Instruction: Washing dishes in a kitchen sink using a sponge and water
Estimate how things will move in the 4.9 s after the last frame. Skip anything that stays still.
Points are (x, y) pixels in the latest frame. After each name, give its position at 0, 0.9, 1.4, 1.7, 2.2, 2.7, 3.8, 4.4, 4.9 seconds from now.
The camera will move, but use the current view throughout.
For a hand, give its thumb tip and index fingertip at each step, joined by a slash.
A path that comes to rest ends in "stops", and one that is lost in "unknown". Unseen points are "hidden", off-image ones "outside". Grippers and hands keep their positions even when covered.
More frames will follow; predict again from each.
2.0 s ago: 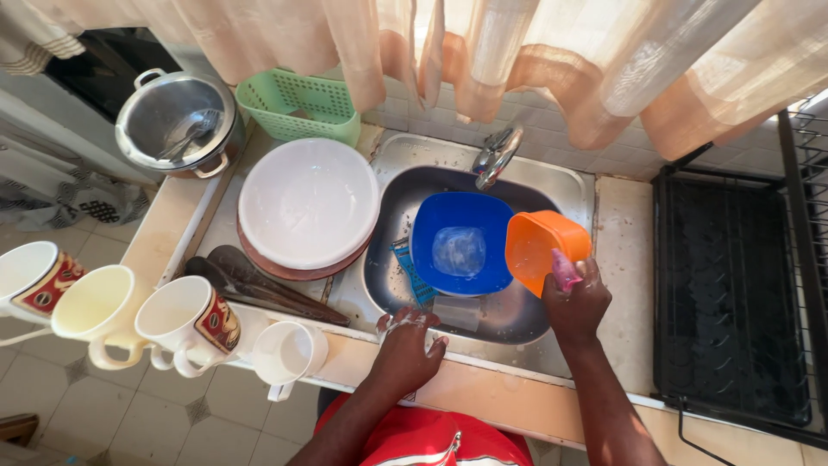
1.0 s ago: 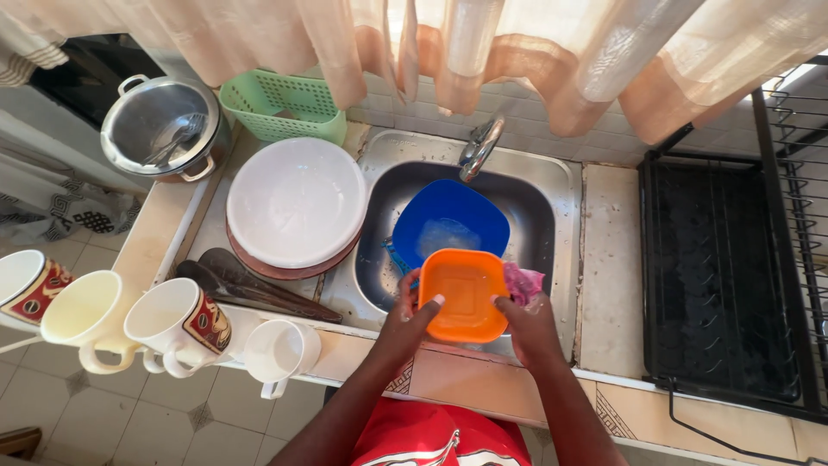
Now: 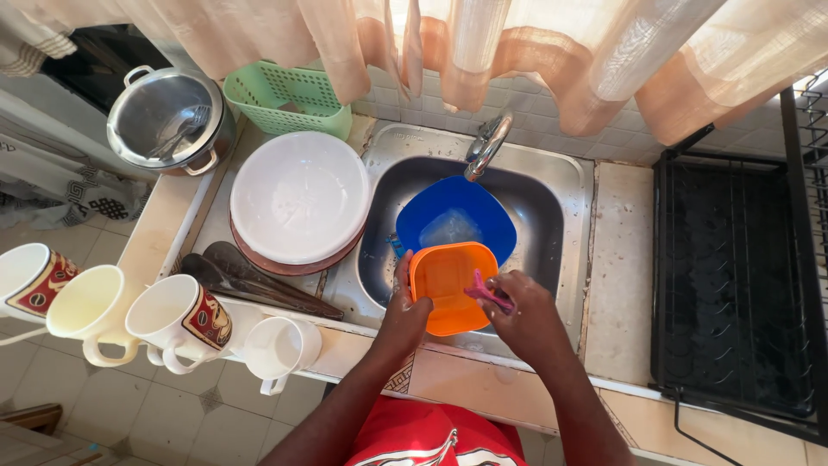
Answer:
pink sponge cloth: (485, 293) (454, 296) (457, 288) (458, 284) (452, 262) (457, 262) (431, 272) (423, 260) (435, 303)
left hand: (434, 309)/(412, 256) (435, 314)/(424, 248) (435, 314)/(422, 257) (435, 311)/(418, 259) (436, 313)/(429, 257) (432, 313)/(421, 252) (417, 276)/(425, 255) (413, 273)/(438, 266) (415, 270)/(419, 260)
right hand: (479, 304)/(484, 288) (455, 305)/(457, 300) (441, 321)/(428, 311) (429, 306)/(453, 299) (423, 324)/(435, 271) (448, 295)/(450, 266) (428, 305)/(430, 262) (424, 312)/(416, 257) (432, 336)/(430, 322)

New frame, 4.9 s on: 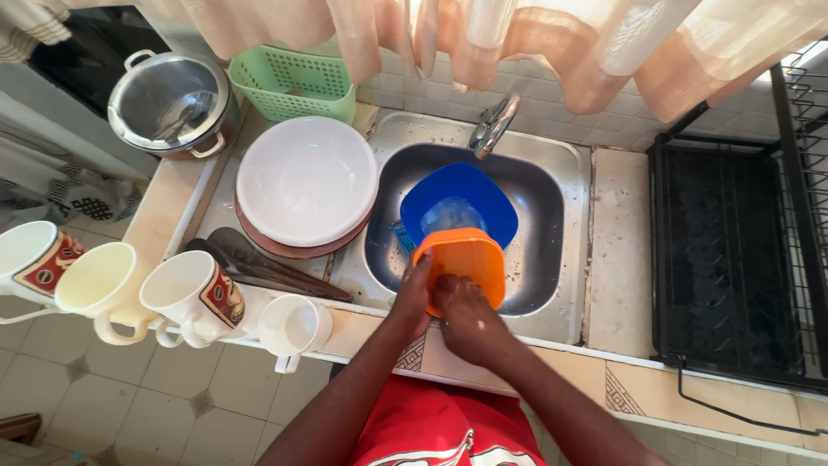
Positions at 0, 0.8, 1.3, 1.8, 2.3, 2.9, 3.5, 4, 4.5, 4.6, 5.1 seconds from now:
orange square plastic bowl: (461, 269) (445, 262) (450, 267) (454, 263) (473, 246) (475, 252) (479, 266) (476, 255) (476, 267) stops
pink sponge cloth: (446, 285) (427, 281) (442, 290) (466, 278) (456, 260) (452, 247) (474, 289) (467, 281) (455, 283) (457, 283) (463, 280)
left hand: (429, 250)/(429, 243) (416, 243)/(436, 243) (419, 253)/(429, 249) (421, 239)/(437, 239) (445, 238)/(456, 242) (438, 239)/(460, 243) (446, 246)/(462, 244) (453, 246)/(467, 242) (445, 245)/(460, 247) (448, 241)/(463, 258) (448, 247)/(463, 259)
right hand: (444, 317)/(441, 304) (437, 306)/(422, 281) (437, 311)/(430, 290) (458, 299)/(453, 300) (460, 292)/(441, 267) (459, 305)/(451, 292) (473, 313)/(464, 304) (473, 299)/(461, 300) (462, 331)/(439, 294) (451, 325)/(436, 287) (438, 322)/(428, 287)

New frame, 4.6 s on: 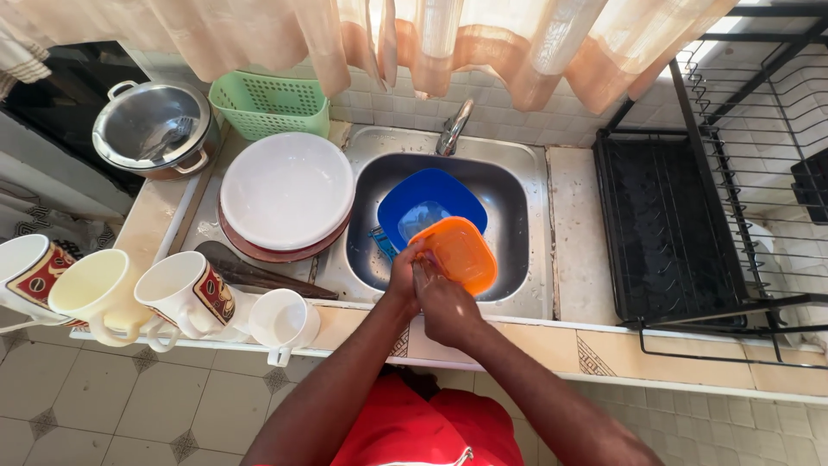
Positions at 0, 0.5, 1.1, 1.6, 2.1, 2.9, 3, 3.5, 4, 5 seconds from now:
orange square plastic bowl: (454, 256) (450, 258) (457, 251) (450, 249) (446, 236) (448, 249) (442, 248) (455, 255) stops
left hand: (425, 232)/(439, 245) (425, 238)/(439, 247) (435, 241)/(440, 234) (419, 231)/(443, 230) (413, 227)/(438, 227) (411, 230)/(442, 233) (400, 231)/(439, 234) (414, 234)/(442, 243) (424, 234)/(437, 233) (428, 233)/(435, 232)
right hand: (435, 309)/(418, 276) (422, 307)/(411, 276) (458, 299)/(438, 282) (438, 304)/(422, 256) (444, 284)/(434, 279) (434, 308)/(419, 284) (443, 305)/(431, 295) (437, 312)/(424, 275) (465, 300)/(449, 304) (458, 296)/(440, 292)

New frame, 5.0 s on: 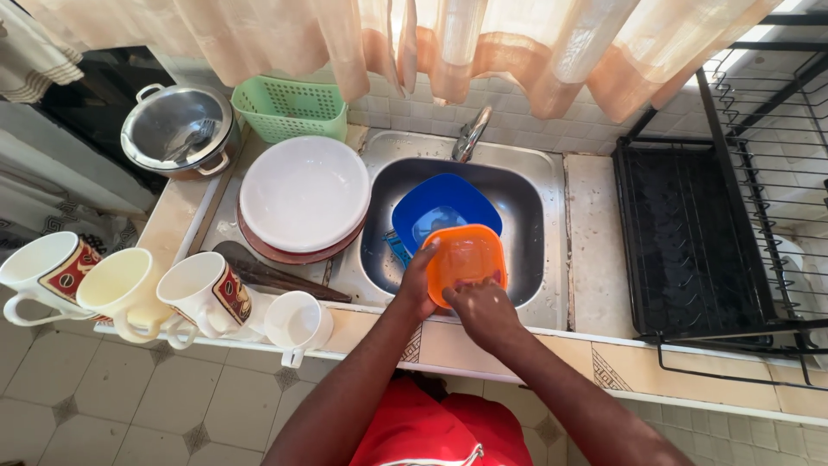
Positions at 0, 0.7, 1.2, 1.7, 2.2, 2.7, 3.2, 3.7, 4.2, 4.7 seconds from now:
orange square plastic bowl: (464, 264) (459, 251) (455, 278) (474, 276) (443, 243) (454, 261) (440, 237) (458, 263) (459, 260) (435, 245)
pink sponge cloth: hidden hidden hidden (496, 227) (455, 249) (452, 238) (458, 237) (463, 237) (457, 232) (450, 236)
left hand: (440, 240)/(447, 238) (426, 232)/(451, 235) (438, 247)/(441, 244) (443, 251)/(440, 268) (438, 245)/(446, 251) (444, 249)/(450, 274) (426, 249)/(441, 249) (444, 262)/(448, 285) (457, 258)/(463, 282) (435, 247)/(445, 258)
right hand: (469, 303)/(451, 298) (444, 312)/(428, 274) (465, 286)/(455, 268) (502, 220)/(507, 206) (462, 232)/(457, 226) (457, 228)/(450, 227) (434, 277)/(435, 243) (465, 229)/(454, 247) (459, 234)/(444, 224) (438, 268)/(436, 240)

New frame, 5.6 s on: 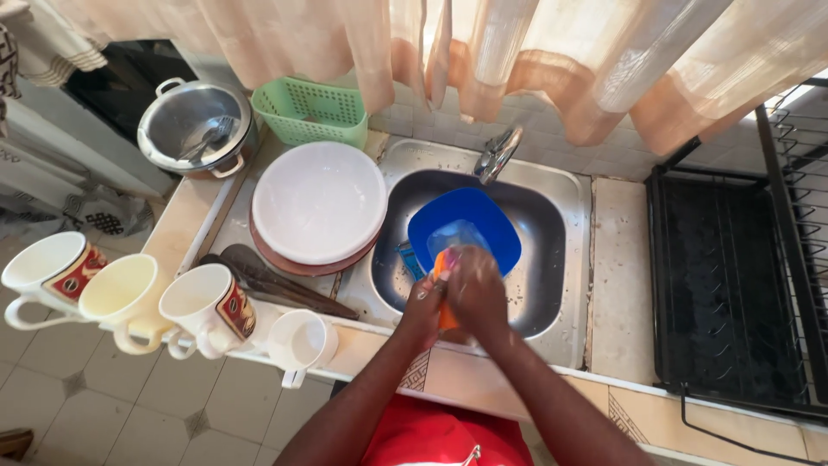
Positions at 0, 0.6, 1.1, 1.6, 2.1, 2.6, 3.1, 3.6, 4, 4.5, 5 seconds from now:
orange square plastic bowl: (448, 290) (454, 286) (452, 296) (456, 291) (441, 275) (460, 287) (460, 304) (454, 293) (471, 285) (479, 287) (481, 311)
pink sponge cloth: (452, 260) (487, 279) (466, 270) (492, 286) (466, 284) (464, 252) (473, 276) (495, 289) hidden hidden hidden
left hand: (449, 269)/(461, 272) (423, 259)/(442, 261) (441, 266)/(454, 271) (414, 259)/(445, 259) (406, 264)/(430, 256) (428, 264)/(451, 262) (420, 270)/(447, 267) (407, 269)/(441, 262) (474, 302)/(457, 320) (499, 337)/(484, 324) (501, 365)/(487, 350)
right hand: (456, 267)/(461, 250) (500, 267)/(487, 284) (467, 273)/(467, 249) (496, 278)/(480, 262) (462, 295)/(476, 263) (429, 275)/(432, 254) (461, 277)/(456, 277) (502, 281)/(491, 262) (498, 292)/(479, 277) (502, 306)/(491, 291) (512, 301)/(488, 300)

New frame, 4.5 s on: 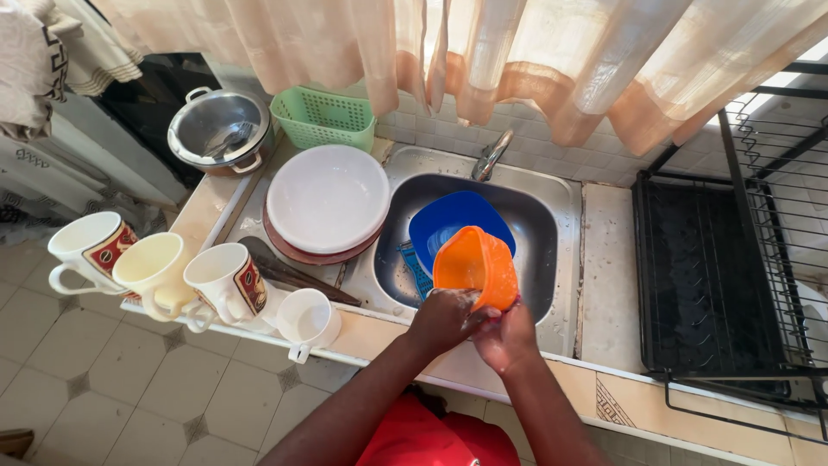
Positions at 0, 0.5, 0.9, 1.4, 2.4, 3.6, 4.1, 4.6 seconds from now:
orange square plastic bowl: (476, 269) (477, 289) (483, 282) (464, 277) (465, 254) (478, 287) (458, 263) (470, 271)
pink sponge cloth: hidden hidden (529, 284) (515, 279) (482, 231) (451, 242) (466, 234) (484, 237)
left hand: (494, 312)/(480, 303) (495, 338)/(483, 328) (483, 307)/(475, 265) (450, 300)/(427, 249) (439, 264)/(443, 219) (463, 269)/(457, 246) (436, 257)/(442, 224) (448, 266)/(455, 238)
right hand: (497, 288)/(487, 274) (505, 277)/(483, 279) (512, 280)/(506, 273) (498, 279)/(502, 266) (486, 235)/(483, 224) (453, 242)/(450, 243) (470, 240)/(469, 235) (485, 240)/(486, 234)

